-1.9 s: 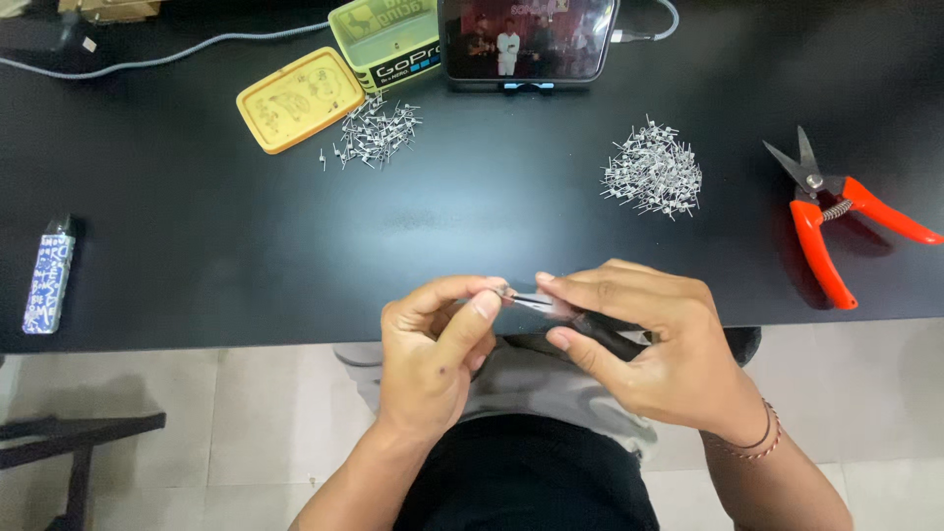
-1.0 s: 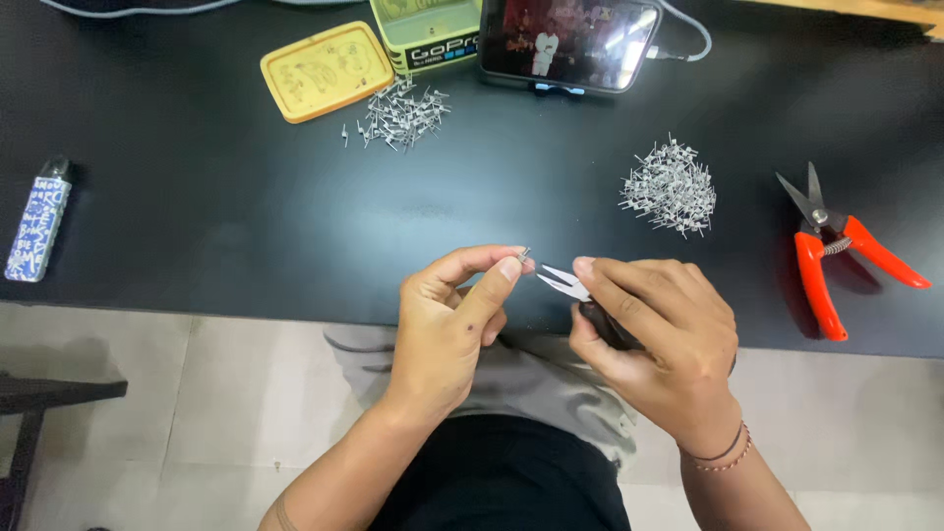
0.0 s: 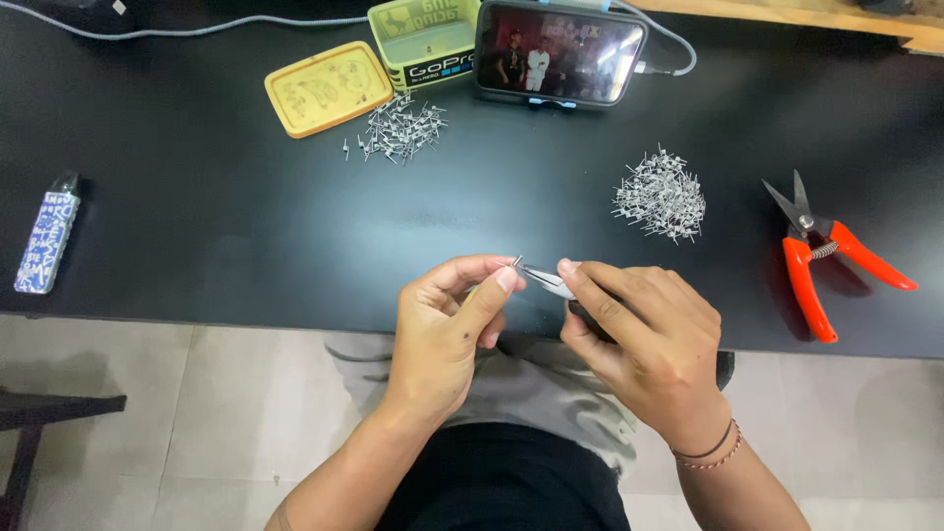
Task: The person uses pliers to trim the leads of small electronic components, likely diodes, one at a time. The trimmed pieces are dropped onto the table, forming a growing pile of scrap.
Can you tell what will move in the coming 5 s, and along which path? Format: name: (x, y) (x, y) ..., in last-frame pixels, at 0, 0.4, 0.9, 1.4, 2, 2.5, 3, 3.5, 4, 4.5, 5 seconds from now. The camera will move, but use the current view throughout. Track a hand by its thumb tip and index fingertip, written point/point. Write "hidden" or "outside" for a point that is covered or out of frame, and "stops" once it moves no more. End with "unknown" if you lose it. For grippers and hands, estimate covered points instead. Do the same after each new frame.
black-handled needle-nose pliers: (575, 298) (625, 289) (705, 254) (702, 261) (671, 289) (599, 291) (570, 301) (566, 300) (581, 306) (570, 298) (563, 296)
wooden-handled awl with red collar: hidden (438, 270) (403, 236) (404, 240) (512, 343) (479, 319) (449, 296) (449, 298) (449, 300) (452, 291) (457, 293)
small coiled metal component: hidden hidden hidden hidden (594, 292) (537, 274) (505, 261) (516, 267) (508, 272) (496, 247) (507, 255)
left hand: (507, 273)/(515, 270) (471, 248)/(482, 234) (430, 224)/(402, 167) (430, 228)/(422, 198) (559, 329)/(578, 294) (522, 284)/(537, 265) (495, 274)/(505, 264) (500, 269)/(521, 289) (493, 278)/(503, 270) (493, 274)/(499, 246) (502, 279)/(505, 254)
right hand: (582, 287)/(564, 270) (619, 281)/(618, 257) (697, 268)/(695, 261) (682, 257)/(673, 249) (606, 291)/(614, 291) (558, 315)/(583, 281) (541, 307)/(540, 262) (543, 311)/(542, 265) (559, 321)/(556, 272) (547, 305)/(540, 260) (538, 304)/(537, 264)

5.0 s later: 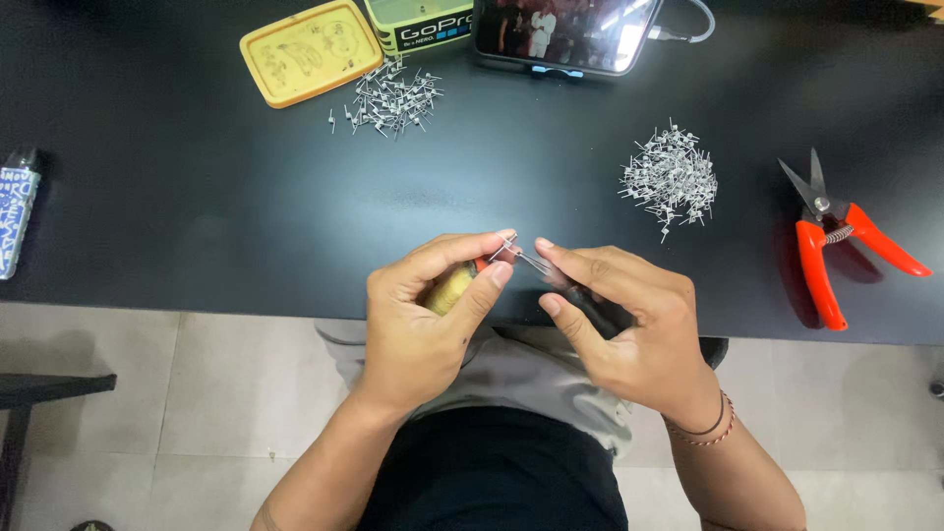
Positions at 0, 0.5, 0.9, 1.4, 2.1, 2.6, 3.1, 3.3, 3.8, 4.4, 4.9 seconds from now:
black-handled needle-nose pliers: (569, 288) (571, 285) (578, 286) (583, 292) (583, 289) (590, 294) (617, 298) (618, 299) (631, 301) (740, 242) (712, 244)
wooden-handled awl with red collar: (454, 285) (467, 269) (473, 267) (476, 274) (480, 285) (480, 297) (479, 328) (479, 343) (477, 389) (399, 240) (430, 259)
small coiled metal component: (509, 243) (506, 232) (511, 234) (533, 250) (528, 247) (537, 258) (522, 252) (521, 278) hidden hidden hidden
small coiled metal component: (664, 232) (664, 232) (664, 232) (664, 232) (664, 232) (664, 232) (664, 232) (664, 232) (664, 232) (664, 232) (629, 252)
left hand: (504, 270)/(506, 242) (495, 243)/(494, 225) (499, 254)/(503, 226) (518, 261)/(520, 249) (521, 268)/(517, 243) (527, 271)/(527, 247) (510, 260)/(522, 248) (513, 287)/(520, 276) (526, 393)/(518, 384) (429, 219)/(412, 178) (465, 243)/(459, 210)
right hand: (541, 297)/(542, 253) (550, 299)/(543, 254) (553, 299)/(549, 253) (565, 304)/(557, 261) (560, 300)/(554, 259) (573, 302)/(562, 273) (599, 308)/(588, 276) (604, 313)/(595, 280) (610, 314)/(610, 273) (726, 243)/(711, 244) (688, 245)/(697, 257)

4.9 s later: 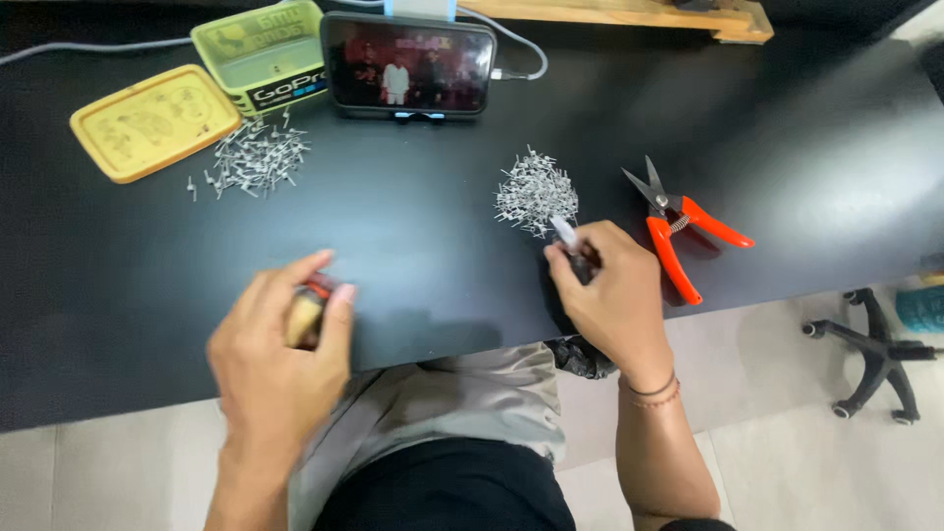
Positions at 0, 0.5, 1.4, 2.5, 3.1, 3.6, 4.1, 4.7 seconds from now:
black-handled needle-nose pliers: (574, 248) (536, 288) (443, 314) (453, 313) (445, 314) (445, 308) stops
wooden-handled awl with red collar: (307, 310) (396, 372) (330, 339) hidden (332, 339) (333, 333) (342, 317) (347, 300)
small coiled metal component: (512, 266) (478, 294) (401, 290) (388, 282) (398, 287) (398, 280) (393, 265) (395, 263)
left hand: (342, 287)/(329, 255) (451, 342)/(459, 302) (375, 307)/(380, 293) (353, 296)/(378, 280) (380, 315)/(381, 293) (378, 305)/(382, 283) (364, 281)/(365, 267) (365, 284)/(367, 265)
right hand: (555, 252)/(565, 261) (463, 312)/(485, 304) (420, 333)/(411, 288) (427, 331)/(419, 296) (422, 329)/(413, 300) (423, 320)/(416, 283) (430, 321)/(420, 285) (431, 321)/(422, 287)

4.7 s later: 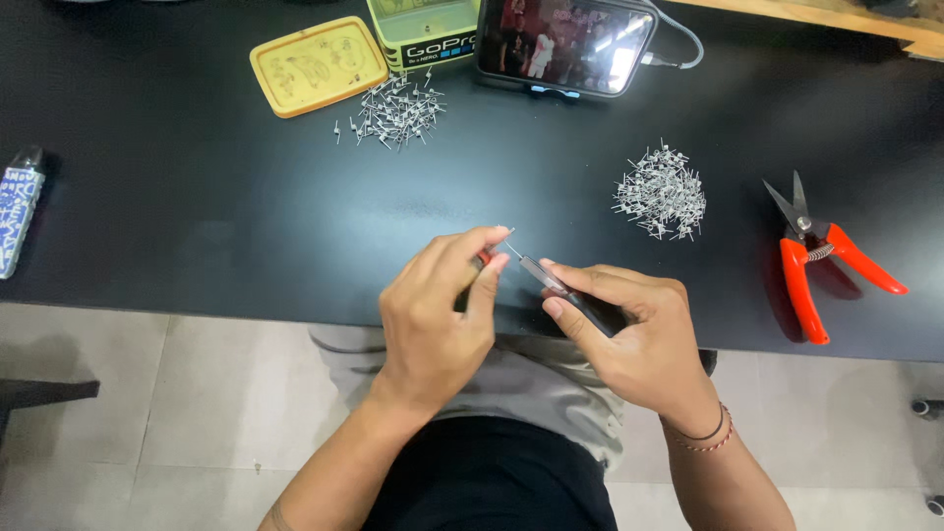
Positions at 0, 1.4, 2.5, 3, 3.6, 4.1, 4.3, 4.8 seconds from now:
black-handled needle-nose pliers: (566, 291) (583, 307) (637, 295) (695, 251) (687, 255) (654, 294) (635, 316) (578, 299)
wooden-handled awl with red collar: (476, 265) (490, 326) (436, 254) (410, 249) (422, 249) (511, 321) (503, 319) (452, 292)
small coiled metal component: (507, 239) (533, 275) (469, 204) hidden hidden hidden hidden hidden
small coiled metal component: hidden hidden hidden hidden hidden (582, 281) (567, 288) (510, 261)
left hand: (495, 253)/(502, 235) (506, 277)/(529, 276) (472, 214)/(451, 208) (441, 229)/(433, 205) (449, 231)/(447, 209) (563, 316)/(574, 286) (558, 312)/(563, 280) (497, 270)/(511, 264)
right hand: (545, 303)/(543, 268) (567, 315)/(557, 290) (615, 297)/(614, 283) (686, 266)/(686, 258) (665, 253)/(680, 272) (589, 287)/(597, 287) (570, 297)/(582, 299) (552, 311)/(547, 264)

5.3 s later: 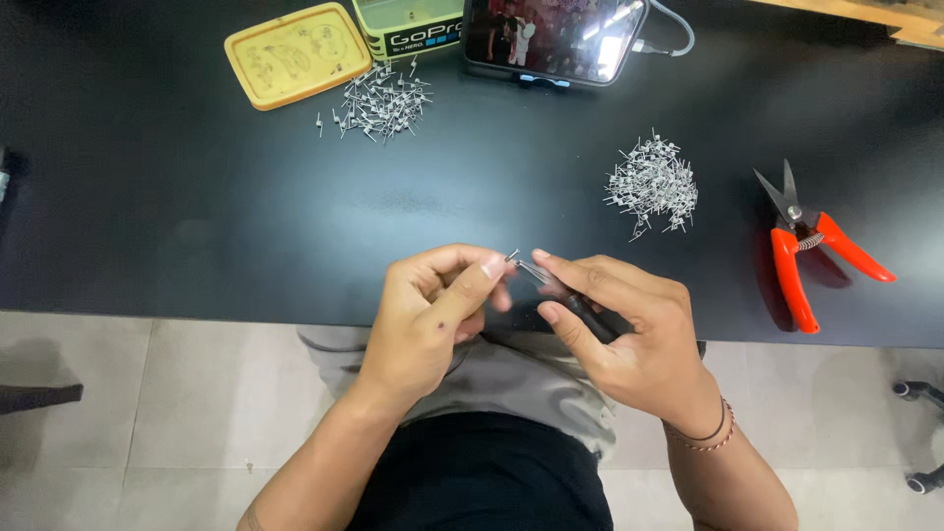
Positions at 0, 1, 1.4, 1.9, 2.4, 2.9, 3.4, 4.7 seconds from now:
black-handled needle-nose pliers: (566, 294) (565, 289) (558, 288) (556, 283) (563, 290) (567, 289) (571, 289) (601, 296)
wooden-handled awl with red collar: (441, 285) (443, 285) (444, 288) (462, 268) hidden hidden hidden hidden
small coiled metal component: (513, 258) (493, 238) (500, 244) (495, 233) (501, 247) (513, 247) (522, 254) (507, 250)
left hand: (496, 260)/(516, 278) (493, 270)/(496, 241) (499, 274)/(503, 243) (485, 241)/(489, 232) (482, 260)/(498, 246) (500, 260)/(504, 245) (514, 262)/(519, 252) (497, 257)/(506, 255)
right hand: (542, 305)/(536, 261) (537, 299)/(536, 256) (531, 298)/(529, 256) (537, 297)/(529, 257) (543, 299)/(536, 267) (550, 299)/(542, 268) (558, 299)/(544, 278) (582, 301)/(587, 272)

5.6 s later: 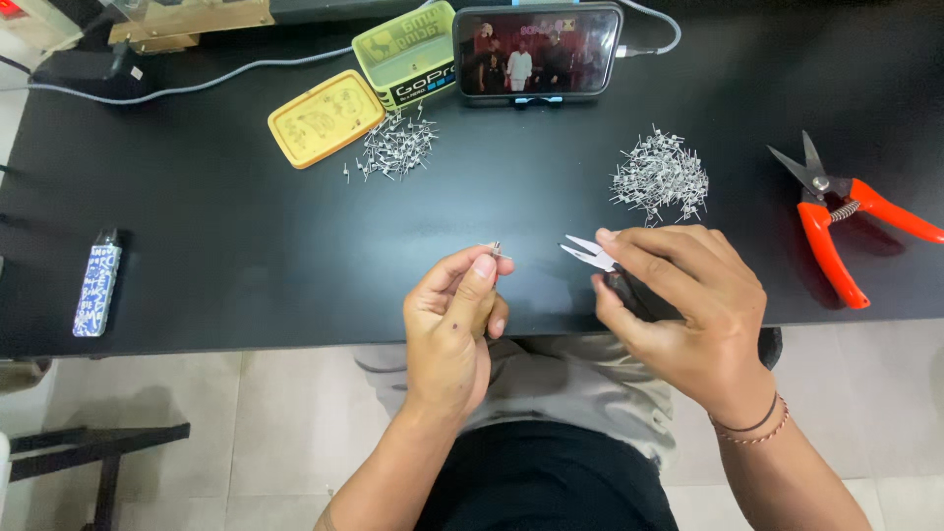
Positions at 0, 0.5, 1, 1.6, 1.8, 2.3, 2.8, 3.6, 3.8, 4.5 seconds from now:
black-handled needle-nose pliers: (617, 271) (695, 235) (674, 240) (623, 271) (598, 285) (557, 292) (555, 293) (563, 293) (560, 291) (569, 291)
wooden-handled awl with red collar: hidden (398, 258) (437, 282) (506, 316) (475, 306) (451, 302) (458, 298) (452, 303) (453, 303) (466, 287)
small coiled metal component: hidden hidden hidden (560, 272) (527, 270) (498, 262) (506, 263) (492, 254) (498, 259) (501, 248)
left hand: (486, 262)/(498, 256) (422, 234)/(375, 175) (477, 270)/(458, 222) (548, 299)/(562, 267) (518, 278)/(524, 262) (494, 272)/(497, 259) (494, 271)/(499, 280) (498, 282)/(497, 250) (498, 283)/(500, 257) (495, 259)/(492, 243)
right hand: (601, 260)/(600, 244) (694, 246)/(693, 249) (652, 232)/(655, 235) (565, 276)/(568, 272) (557, 302)/(568, 261) (534, 304)/(525, 264) (543, 304)/(527, 271) (543, 304)/(537, 273) (540, 302)/(533, 271) (556, 300)/(544, 277)

